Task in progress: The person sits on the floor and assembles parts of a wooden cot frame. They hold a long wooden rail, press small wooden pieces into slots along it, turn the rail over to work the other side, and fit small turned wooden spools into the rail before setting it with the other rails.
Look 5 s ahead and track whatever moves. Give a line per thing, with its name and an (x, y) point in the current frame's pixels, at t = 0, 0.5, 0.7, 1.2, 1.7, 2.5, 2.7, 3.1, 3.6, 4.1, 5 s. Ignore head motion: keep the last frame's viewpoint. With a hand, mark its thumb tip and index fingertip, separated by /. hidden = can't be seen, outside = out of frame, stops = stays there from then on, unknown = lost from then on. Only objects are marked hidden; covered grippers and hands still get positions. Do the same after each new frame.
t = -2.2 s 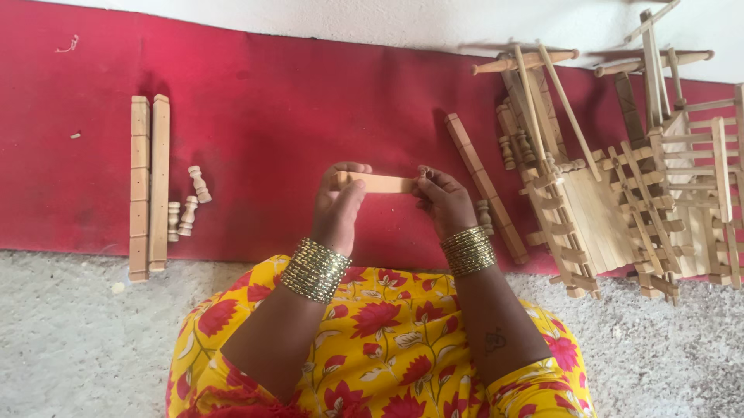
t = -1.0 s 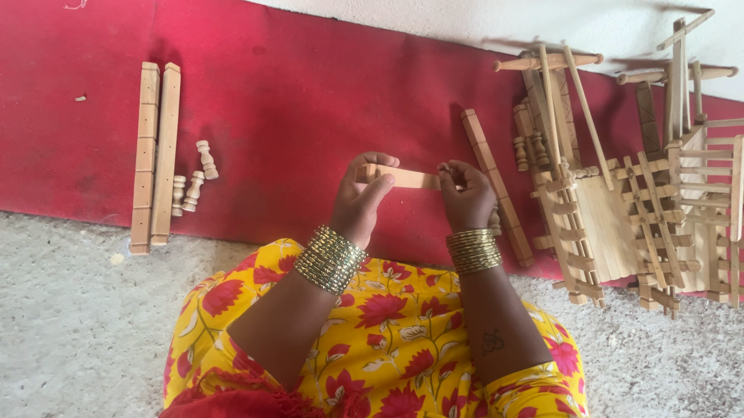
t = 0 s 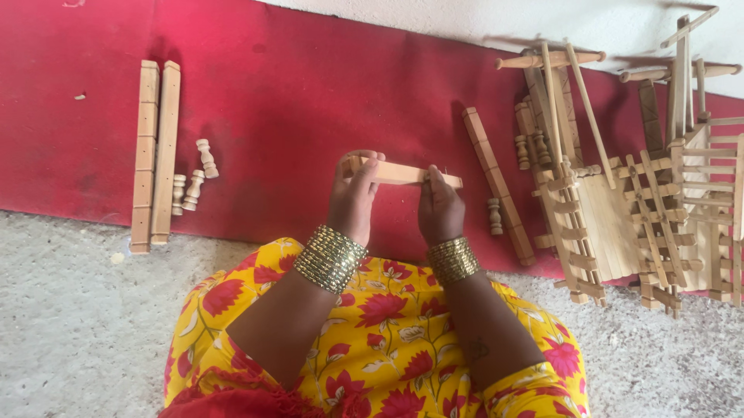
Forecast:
left hand: (371, 161)/(369, 155) (378, 165)/(376, 158) (370, 162)/(369, 157) (385, 189)/(384, 172) (327, 156)/(351, 160) (348, 162)/(382, 168) (343, 154)/(357, 163) (360, 169)/(367, 158) (339, 162)/(351, 153) (358, 170)/(354, 158) (356, 163)/(361, 163)
right hand: (426, 182)/(430, 172) (436, 175)/(438, 166) (426, 180)/(428, 171) (391, 224)/(401, 177) (394, 219)/(399, 174) (389, 223)/(390, 175) (430, 195)/(428, 165) (392, 229)/(391, 179) (422, 203)/(436, 171) (425, 201)/(442, 173) (416, 196)/(419, 167)

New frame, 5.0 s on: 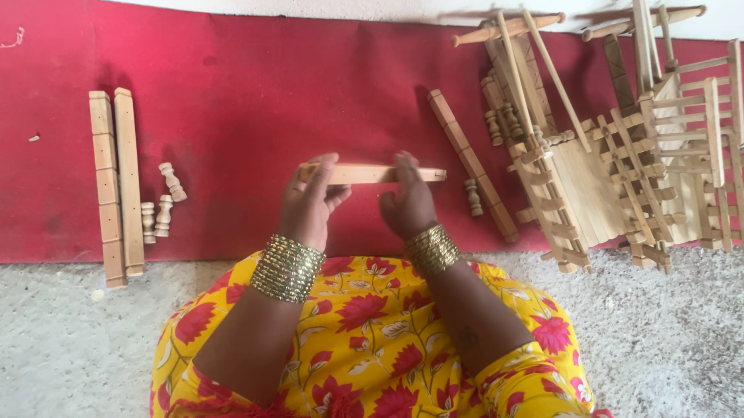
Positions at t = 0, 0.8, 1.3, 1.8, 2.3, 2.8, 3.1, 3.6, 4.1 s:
long wooden rail with holes and carved ends: (373, 174) (375, 180) (366, 176) (363, 175) (359, 179) (351, 179) (348, 181) (350, 182) (356, 179)
left hand: (326, 164)/(332, 163) (324, 185)/(329, 164) (284, 157)/(320, 155) (308, 156)/(302, 159) (309, 163)/(330, 171) (318, 175)/(321, 164) (304, 166)/(311, 169) (311, 167)/(319, 171) (324, 166)/(330, 166)
right hand: (397, 187)/(395, 158) (345, 224)/(357, 176) (356, 209)/(374, 163) (393, 199)/(404, 164) (375, 206)/(378, 168) (352, 216)/(355, 173) (392, 203)/(408, 173) (347, 220)/(346, 180) (359, 211)/(352, 178)

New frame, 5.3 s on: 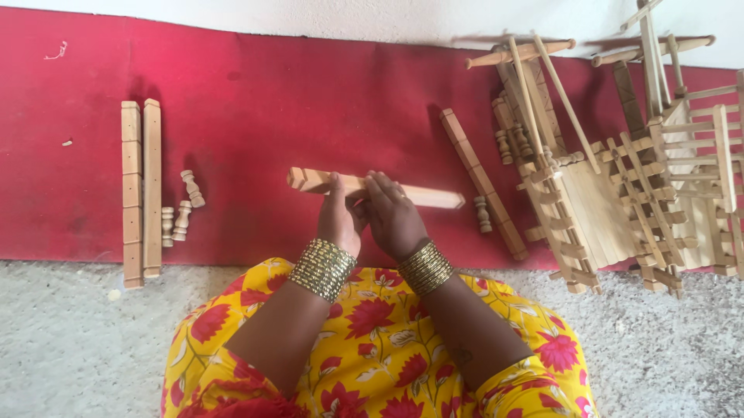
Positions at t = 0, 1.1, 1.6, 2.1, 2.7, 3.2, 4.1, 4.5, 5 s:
long wooden rail with holes and carved ends: (377, 189) (360, 179) (361, 187) (382, 199) (410, 179) (410, 184) (398, 169) (390, 177) (391, 182)
left hand: (332, 176)/(359, 177) (312, 175)/(337, 165) (342, 188)/(333, 178) (349, 196)/(352, 198) (339, 185)/(388, 149) (342, 186)/(388, 150) (307, 180)/(350, 139) (304, 180)/(360, 144) (361, 173)/(364, 170)
right hand: (370, 205)/(370, 181) (405, 190)/(397, 166) (393, 208)/(386, 177) (405, 229)/(398, 194) (398, 203)/(396, 176) (407, 201)/(408, 172) (346, 212)/(356, 167) (461, 180)/(467, 163) (418, 193)/(418, 169)

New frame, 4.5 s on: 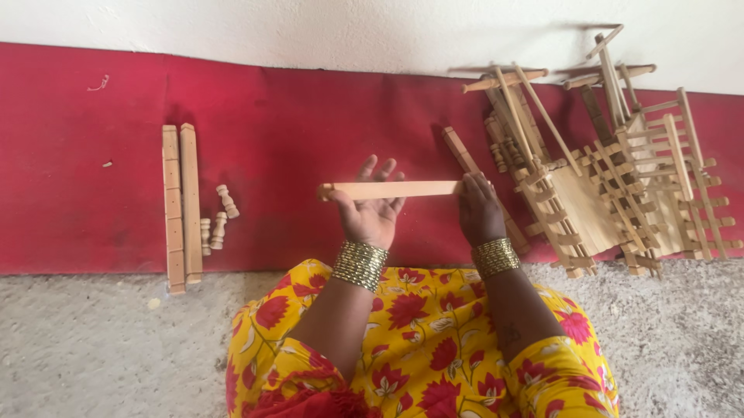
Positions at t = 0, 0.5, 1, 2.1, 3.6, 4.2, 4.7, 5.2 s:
long wooden rail with holes and carved ends: (400, 189) (400, 194) (393, 199) (386, 196) (385, 206) (354, 204) (334, 198) (352, 204)
left hand: (328, 192)/(373, 160) (375, 186)/(374, 185) (341, 202)/(374, 176) (349, 206)/(368, 176) (378, 198)/(365, 176) (366, 189)/(365, 188) (333, 184)/(344, 186) (366, 189)/(369, 188)
right hand: (461, 191)/(465, 176) (424, 204)/(423, 183) (431, 206)/(437, 176) (425, 211)/(425, 175) (368, 236)/(369, 205) (382, 217)/(380, 196) (380, 222)/(389, 188) (388, 227)/(382, 194)

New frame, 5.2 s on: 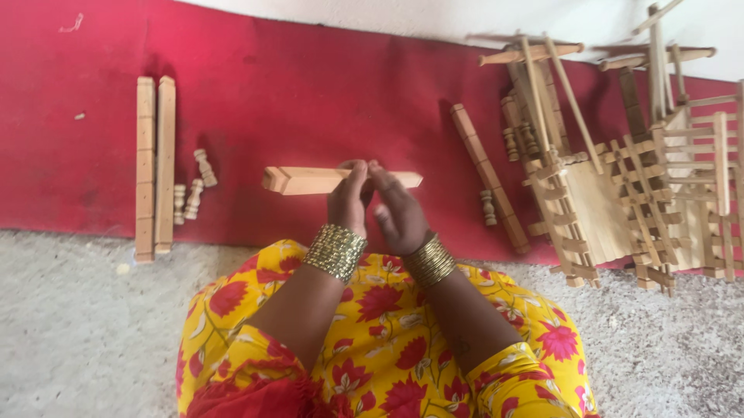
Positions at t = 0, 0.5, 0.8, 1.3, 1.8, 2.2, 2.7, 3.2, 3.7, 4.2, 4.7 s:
long wooden rail with holes and carved ends: (344, 180) (341, 179) (337, 174) (334, 165) (293, 140) (320, 94) (329, 101) (269, 90) (181, 154) (179, 140) (189, 128)
left hand: (361, 165)/(365, 163) (352, 165)/(353, 159) (334, 159)/(343, 155) (319, 153)/(343, 152) (280, 145)/(314, 138) (328, 142)/(357, 144) (335, 139)/(357, 140) (311, 147)/(276, 106) (262, 204)/(231, 154) (245, 183)/(226, 161) (236, 199)/(226, 193)
right hand: (379, 208)/(377, 171) (375, 213)/(371, 180) (409, 176)/(413, 156) (395, 181)/(389, 169) (377, 193)/(384, 174) (362, 210)/(367, 207) (353, 225)/(363, 214) (352, 184)/(337, 165) (254, 159)/(247, 168) (235, 176)/(227, 163) (234, 195)/(225, 182)

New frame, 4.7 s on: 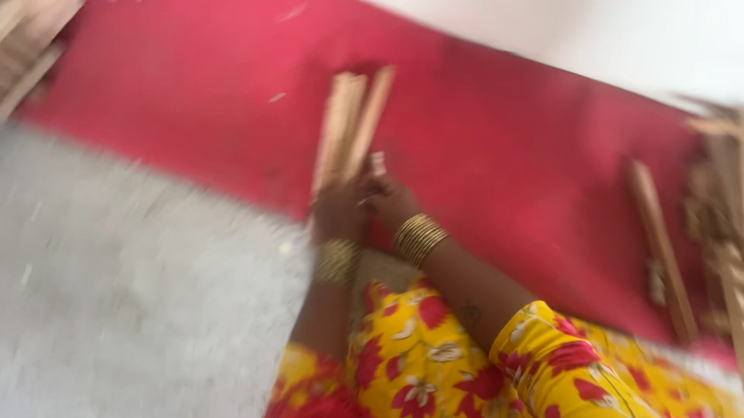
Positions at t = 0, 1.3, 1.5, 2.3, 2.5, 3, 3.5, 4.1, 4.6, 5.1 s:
long wooden rail with holes and carved ends: (366, 128) (374, 145) stops
long wooden rail with cross grooves: (663, 252) (615, 232) (611, 230) (574, 207) (570, 212) (575, 201) (544, 215) (546, 189) (555, 209) (545, 208)
left hand: (359, 198)/(351, 189) (605, 240)/(609, 249) (591, 238)/(592, 242) (548, 226)/(542, 199) (559, 216)/(560, 200) (537, 194)/(551, 200) (510, 219)/(520, 229) (490, 196)/(506, 219) (517, 213)/(530, 230) (520, 215)/(529, 227)
right hand: (362, 194)/(356, 180) (596, 238)/(590, 235) (594, 238)/(583, 239) (583, 240)/(578, 212) (570, 224)/(565, 212) (560, 242)/(546, 204) (528, 245)/(518, 211) (494, 304)/(488, 266) (568, 251)/(566, 230) (558, 253)/(557, 241)

